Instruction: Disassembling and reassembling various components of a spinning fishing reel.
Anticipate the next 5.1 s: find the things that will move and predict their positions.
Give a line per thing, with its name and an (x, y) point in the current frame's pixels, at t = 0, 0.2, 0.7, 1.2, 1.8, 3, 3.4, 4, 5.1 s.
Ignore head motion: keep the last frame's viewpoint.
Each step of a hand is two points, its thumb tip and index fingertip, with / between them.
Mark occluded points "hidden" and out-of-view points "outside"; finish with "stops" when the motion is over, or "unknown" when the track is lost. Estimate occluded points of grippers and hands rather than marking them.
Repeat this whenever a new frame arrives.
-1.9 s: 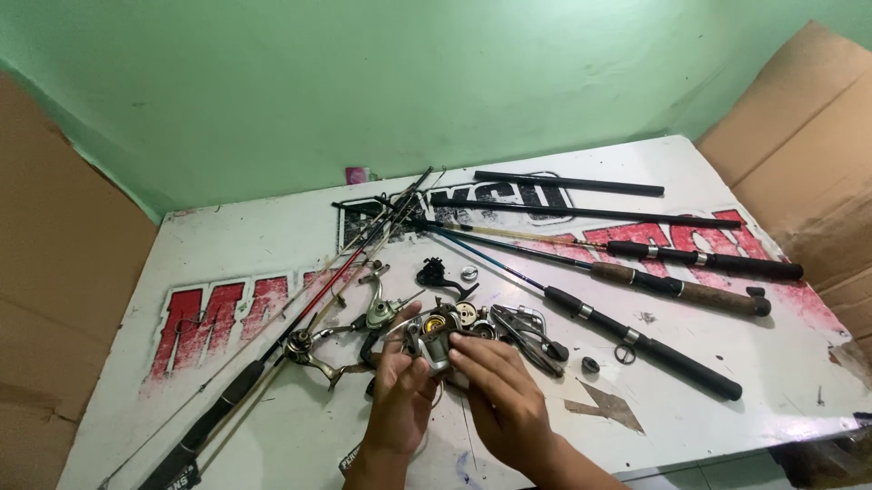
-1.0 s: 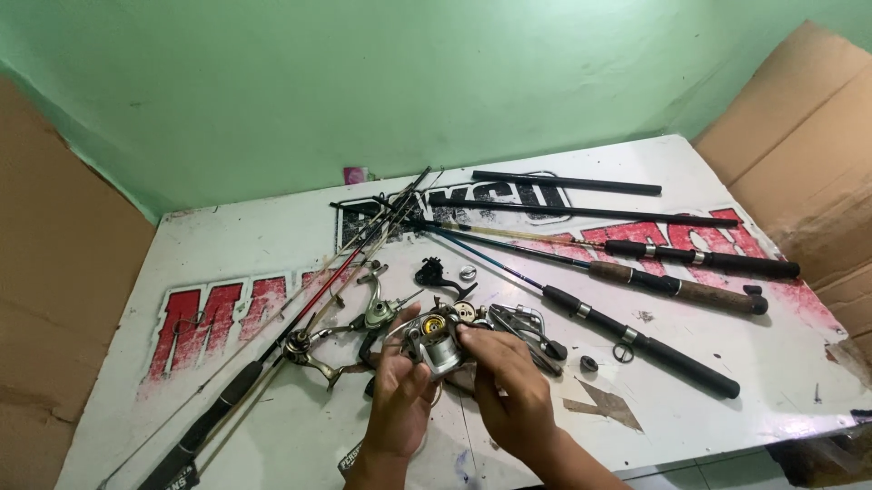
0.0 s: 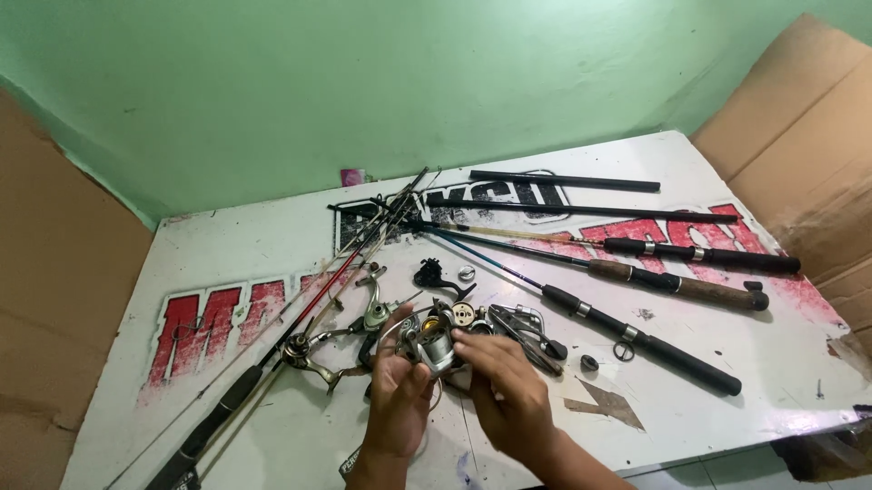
dark piece of sandpaper: (456, 339) (450, 340) (451, 341) (451, 337) (456, 336) (445, 327) (447, 323) (448, 341) (447, 320)
right hand: (472, 367)/(458, 350) (470, 374)/(454, 359) (465, 379)/(448, 365) (466, 378)/(449, 359) (464, 378)/(451, 359) (468, 371)/(453, 353) (469, 368)/(455, 350) (458, 384)/(447, 367) (465, 365)/(450, 349)

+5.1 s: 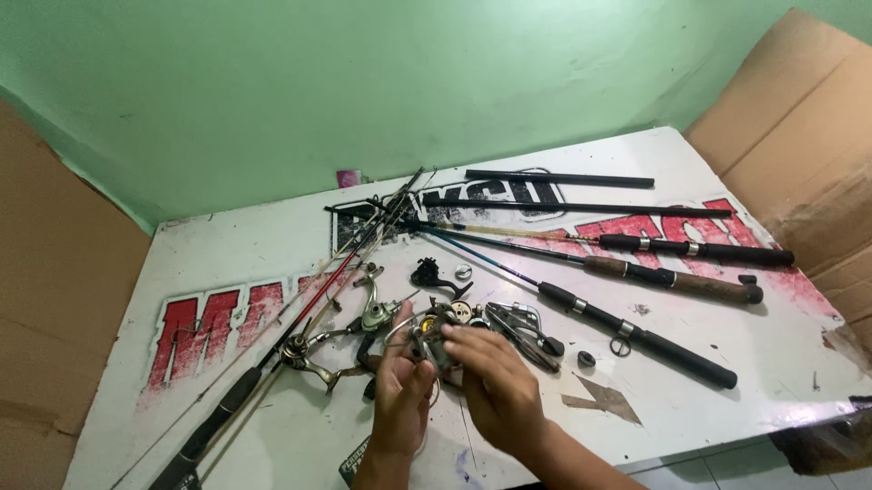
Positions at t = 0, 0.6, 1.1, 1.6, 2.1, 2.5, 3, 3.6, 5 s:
dark piece of sandpaper: (443, 320) (436, 326) (444, 323) (446, 331) (452, 321) (449, 336) (450, 343) (446, 324) (441, 335)
left hand: (429, 364)/(408, 304) (430, 366)/(408, 302) (433, 366)/(407, 301) (428, 368)/(393, 299) (446, 373)/(402, 298) (441, 371)/(399, 302) (434, 362)/(393, 305) (434, 370)/(404, 304) (429, 367)/(405, 302)
right hand: (461, 364)/(447, 349) (457, 372)/(443, 355) (456, 368)/(445, 351) (465, 370)/(452, 353) (477, 359)/(462, 340) (466, 376)/(456, 359) (460, 382)/(444, 362) (470, 364)/(452, 343) (459, 377)/(444, 360)

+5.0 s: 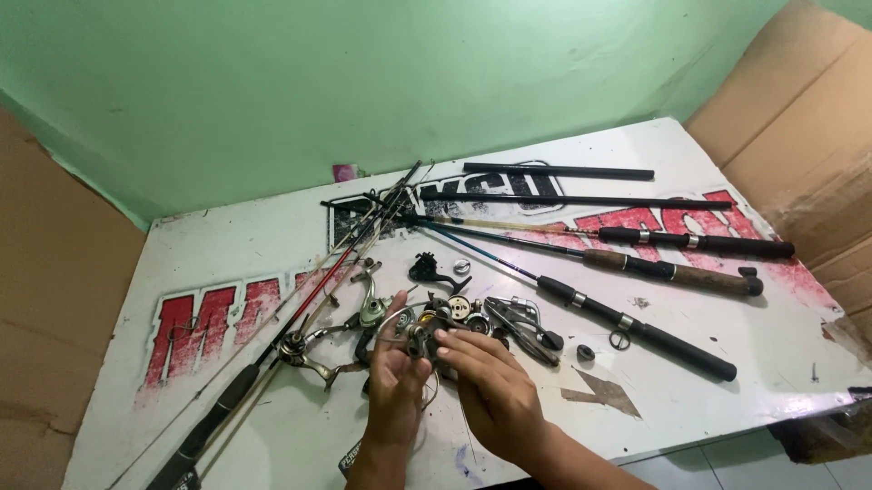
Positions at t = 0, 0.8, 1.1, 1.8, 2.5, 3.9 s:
dark piece of sandpaper: (439, 329) (438, 329) (445, 321) (441, 325) (444, 320) (457, 327)
right hand: (457, 371)/(442, 355) (457, 371)/(446, 351) (465, 361)/(450, 342) (459, 367)/(445, 349) (465, 363)/(453, 348) (468, 360)/(463, 351)

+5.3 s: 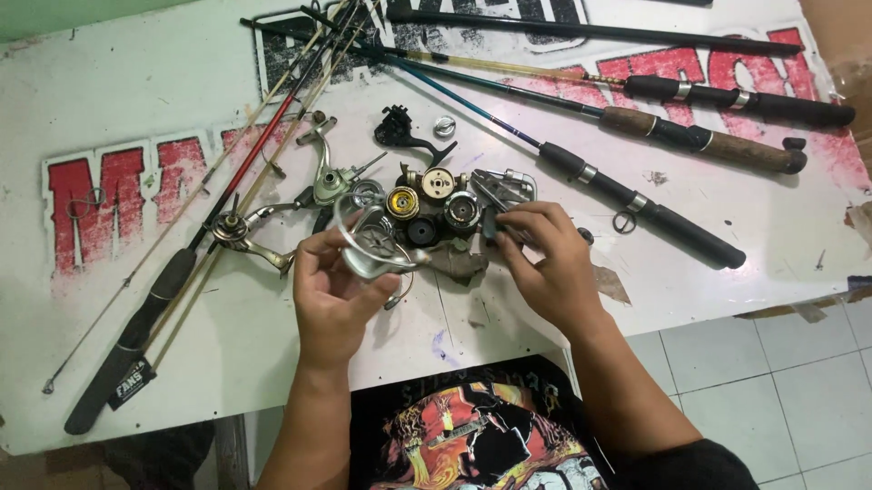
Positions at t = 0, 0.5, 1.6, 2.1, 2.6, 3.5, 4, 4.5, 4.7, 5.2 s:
silver reel rotor with bail wire: (373, 246) (434, 248) (493, 227) (466, 227) (444, 234) (502, 226) (508, 229) (519, 213) (515, 195) (494, 187)
champagne reel body with crank handle: (234, 231) (234, 231) (234, 231) (234, 231) (235, 240) (220, 273) (342, 269) (344, 263) (345, 262) (330, 274)
left hand: (394, 286)/(349, 240) (451, 295)/(396, 218) (378, 266)/(362, 274) (258, 238)/(198, 222) (277, 242)/(231, 232) (215, 266)/(235, 252) (328, 249)/(363, 211) (314, 254)/(353, 215) (303, 259)/(334, 232) (299, 258)/(348, 227)
right hand: (503, 234)/(497, 218) (439, 269)/(441, 225) (488, 247)/(499, 206) (458, 251)/(469, 207) (436, 264)/(444, 221) (498, 254)/(511, 210) (510, 253)/(521, 211) (520, 234)/(531, 194) (520, 212)/(531, 175) (494, 204)/(499, 173)

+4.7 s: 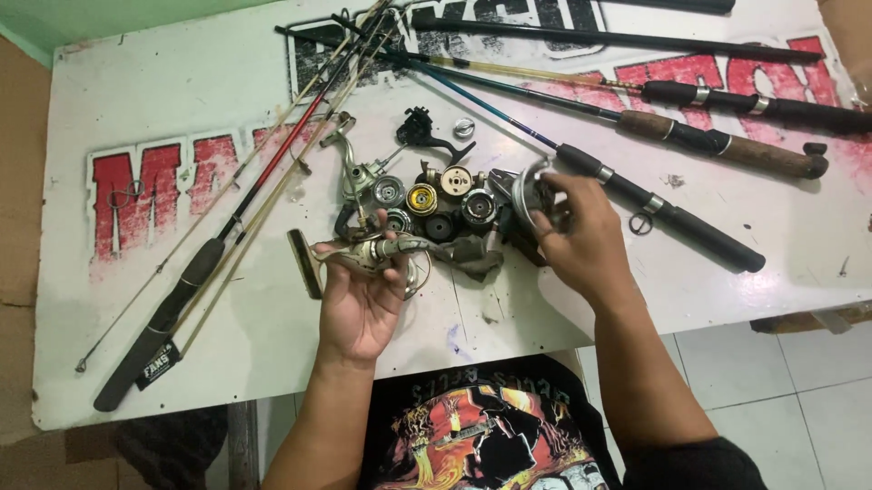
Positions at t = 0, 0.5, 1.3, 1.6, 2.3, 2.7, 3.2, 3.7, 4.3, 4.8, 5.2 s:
silver reel rotor with bail wire: (531, 199) (510, 190) (518, 191) stops
champagne reel body with crank handle: (365, 255) (351, 266) (403, 263) (405, 261) (380, 258) (344, 252) (356, 260) (409, 269) (405, 271) (416, 275) (409, 266)
dark piece of sandpaper: hidden hidden (521, 239) (521, 239) (521, 239) (536, 232) (545, 241) (477, 264) (473, 265) (478, 241) (478, 227)
left hand: (323, 251)/(355, 227) (320, 250)/(368, 223) (393, 274)/(420, 220) (393, 278)/(424, 230) (367, 267)/(406, 246) (317, 255)/(372, 244) (340, 264)/(387, 255) (394, 275)/(430, 266) (392, 290)/(417, 264) (399, 286)/(436, 277) (382, 260)/(436, 254)
right hand: (535, 215)/(548, 180) (510, 207)/(516, 176) (457, 272)/(447, 254) (456, 269)/(447, 250) (452, 277)/(444, 241) (536, 238)/(543, 218) (543, 256)/(543, 238) (483, 282)/(481, 240) (487, 270)/(496, 259) (455, 268)/(469, 267) (481, 267)/(481, 237)

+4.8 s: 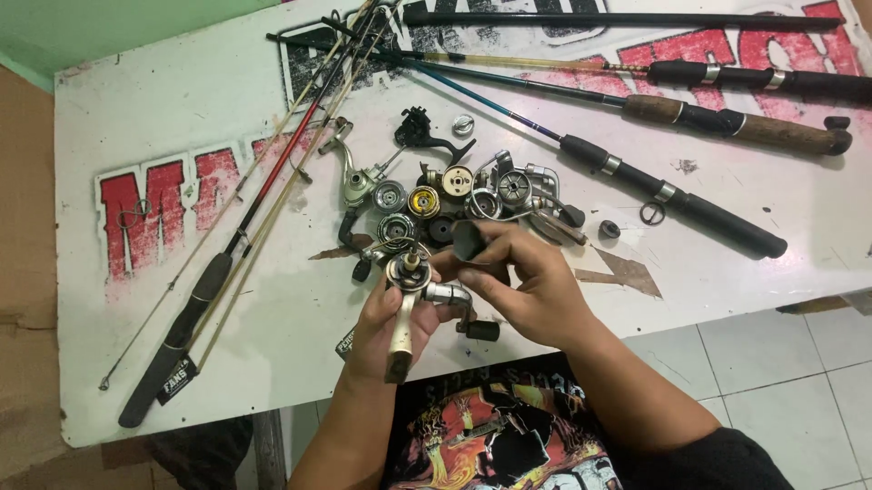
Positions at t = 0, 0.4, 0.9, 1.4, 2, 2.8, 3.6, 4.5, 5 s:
champagne reel body with crank handle: (410, 279) (404, 270) (427, 261) (427, 267) (422, 265) (401, 254) (386, 254) (386, 255) (401, 268)
dark piece of sandpaper: (470, 242) (470, 226) (467, 248) (462, 251) (438, 260) (428, 251) (429, 257) (472, 230) (447, 239)
left hand: (393, 292)/(432, 280) (376, 265)/(430, 256) (389, 275)/(430, 232) (415, 272)/(430, 235) (421, 273)/(421, 236) (413, 259)/(412, 222) (386, 246)/(412, 224) (379, 264)/(388, 228) (403, 285)/(397, 239)
right hand: (447, 272)/(461, 270) (475, 268)/(473, 238) (463, 259)/(465, 247) (462, 264)/(468, 244) (456, 264)/(457, 256) (447, 268)/(457, 258) (442, 268)/(453, 256) (479, 252)/(486, 228) (461, 262)/(463, 229)

